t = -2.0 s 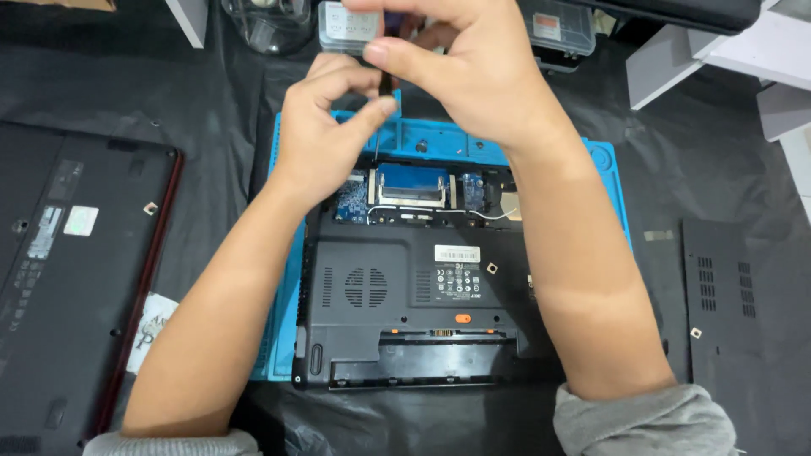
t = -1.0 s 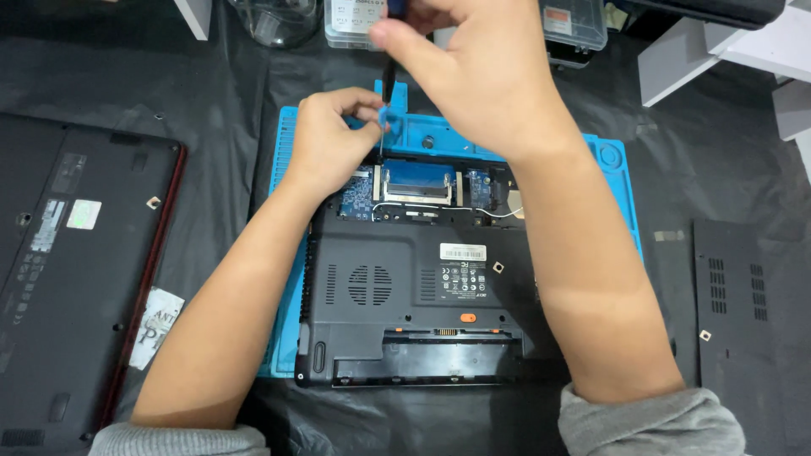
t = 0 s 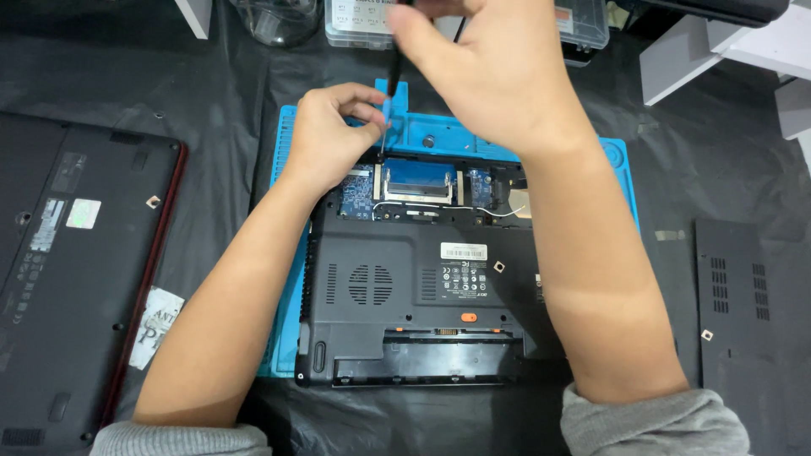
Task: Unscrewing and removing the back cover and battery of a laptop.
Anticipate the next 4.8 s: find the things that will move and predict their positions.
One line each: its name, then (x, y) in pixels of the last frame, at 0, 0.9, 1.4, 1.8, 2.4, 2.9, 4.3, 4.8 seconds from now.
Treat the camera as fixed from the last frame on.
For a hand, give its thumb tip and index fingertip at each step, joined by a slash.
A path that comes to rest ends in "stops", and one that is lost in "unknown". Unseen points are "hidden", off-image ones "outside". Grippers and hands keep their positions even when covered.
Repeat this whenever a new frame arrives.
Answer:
black precision screwdriver with blue cap and tape: (394, 72) (393, 73) (394, 73) (394, 72) (392, 72) (388, 71) (456, 31) (520, 4)
left hand: (379, 122)/(384, 98) (376, 119)/(383, 96) (375, 117)/(383, 98) (372, 113)/(384, 102) (372, 111)/(383, 106) (372, 109)/(383, 103) (399, 137)/(397, 124) (371, 133)/(368, 108)
right hand: (409, 19)/outside (401, 20)/(402, 6) (388, 20)/(390, 2) (391, 32)/(401, 13) (392, 27)/(376, 12) (383, 44)/(383, 21) outside outside

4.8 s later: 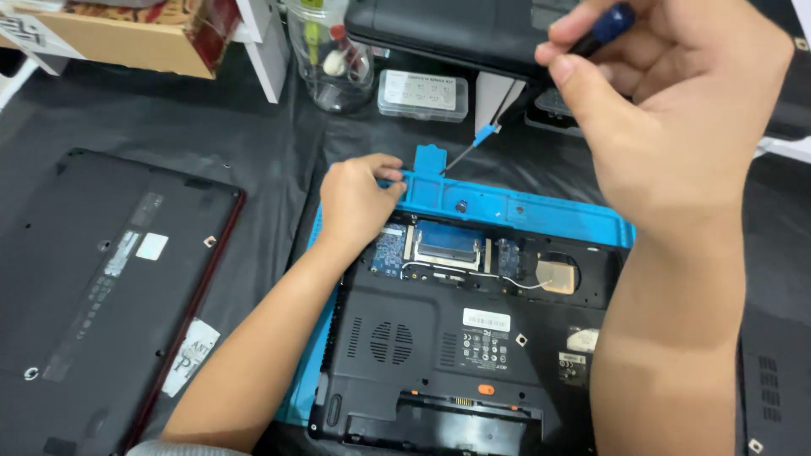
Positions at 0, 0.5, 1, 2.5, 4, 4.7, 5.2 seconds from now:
black precision screwdriver with blue cap and tape: (527, 96) (587, 157) (589, 166) (565, 161) (556, 162) (558, 164) (562, 153)
left hand: (403, 187)/(401, 165) (398, 164)/(393, 155) (408, 174)/(402, 163) (407, 171)/(401, 163) stops
right hand: (579, 74)/(588, 28) (631, 133)/(645, 107) (618, 141)/(638, 100) (578, 127)/(587, 94) (572, 129)/(598, 76) (549, 140)/(595, 92) (564, 138)/(608, 87)

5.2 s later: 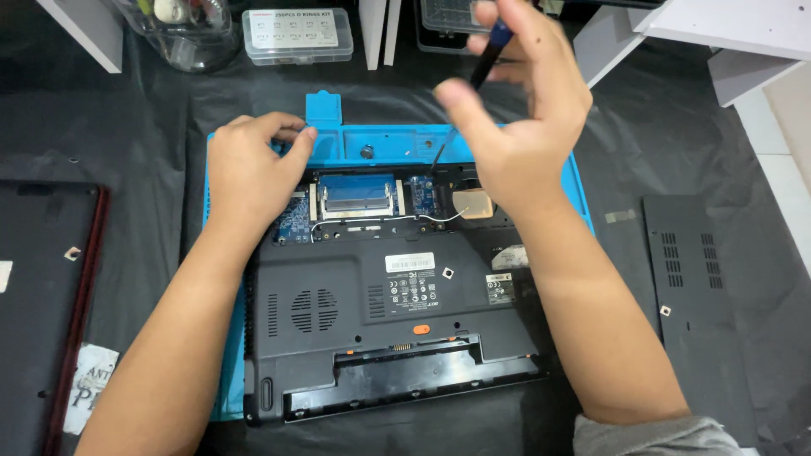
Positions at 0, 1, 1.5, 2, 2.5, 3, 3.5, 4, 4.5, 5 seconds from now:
black precision screwdriver with blue cap and tape: (471, 89) (480, 89) (477, 95) (473, 93) (488, 88) (490, 86) (534, 75) (618, 84) (609, 92) (622, 96)
left hand: (309, 131)/(302, 128) (307, 130)/(300, 126) (309, 131)/(301, 125) (308, 131)/(304, 126) (354, 185)/(355, 147) (350, 165)/(342, 158) (295, 136)/(296, 119) (288, 130)/(279, 128) (428, 267)/(426, 222) (521, 241)/(524, 173)
right hand: (471, 70)/(507, 1) (478, 61)/outside (488, 57)/outside (493, 60)/outside (533, 52)/outside (532, 61)/outside (588, 46)/outside (673, 31)/outside (640, 50)/(658, 25) (647, 48)/(655, 44)

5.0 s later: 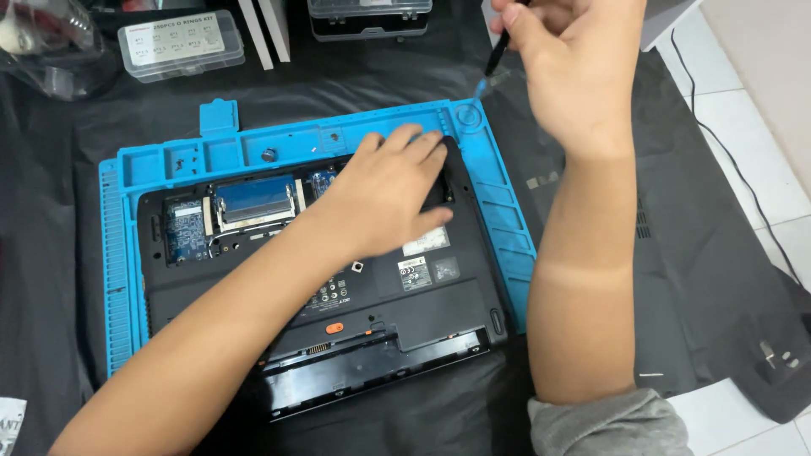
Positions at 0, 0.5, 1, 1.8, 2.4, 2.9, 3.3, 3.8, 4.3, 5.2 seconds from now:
black precision screwdriver with blue cap and tape: (497, 54) (495, 53) (480, 50) (489, 51) (484, 52) (496, 53) (500, 68) (505, 89) (503, 109) (506, 128)
left hand: (444, 218)/(436, 148) (446, 211)/(441, 147) (445, 209)/(437, 146) (445, 207)/(438, 142) (444, 204)/(437, 146) (445, 205)/(441, 158) (452, 217)/(426, 205) (453, 217)/(430, 204) (453, 215)/(428, 202) (444, 212)/(442, 166)
right hand: (507, 1)/outside (506, 4)/outside outside outside outside outside/(503, 8) unknown

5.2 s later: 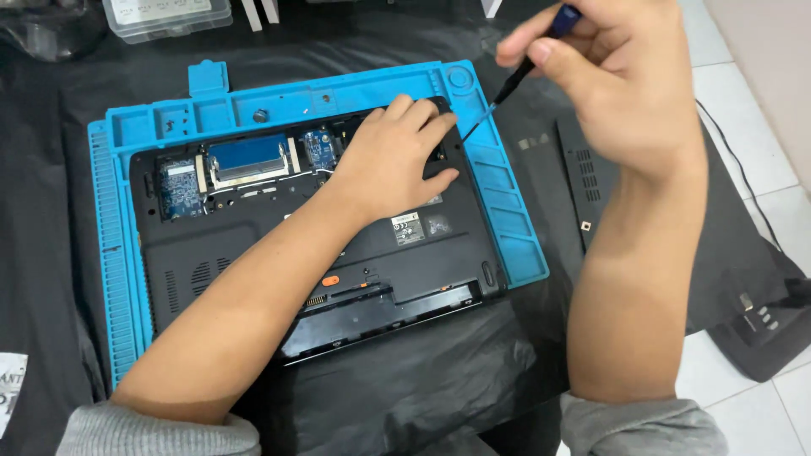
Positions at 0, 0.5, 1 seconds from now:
black precision screwdriver with blue cap and tape: (516, 79) (501, 61) (506, 51)
left hand: (450, 176)/(448, 130) (450, 175)/(452, 127) (498, 74)/(513, 34)
right hand: (531, 46)/(521, 15) (508, 22)/outside (518, 25)/outside

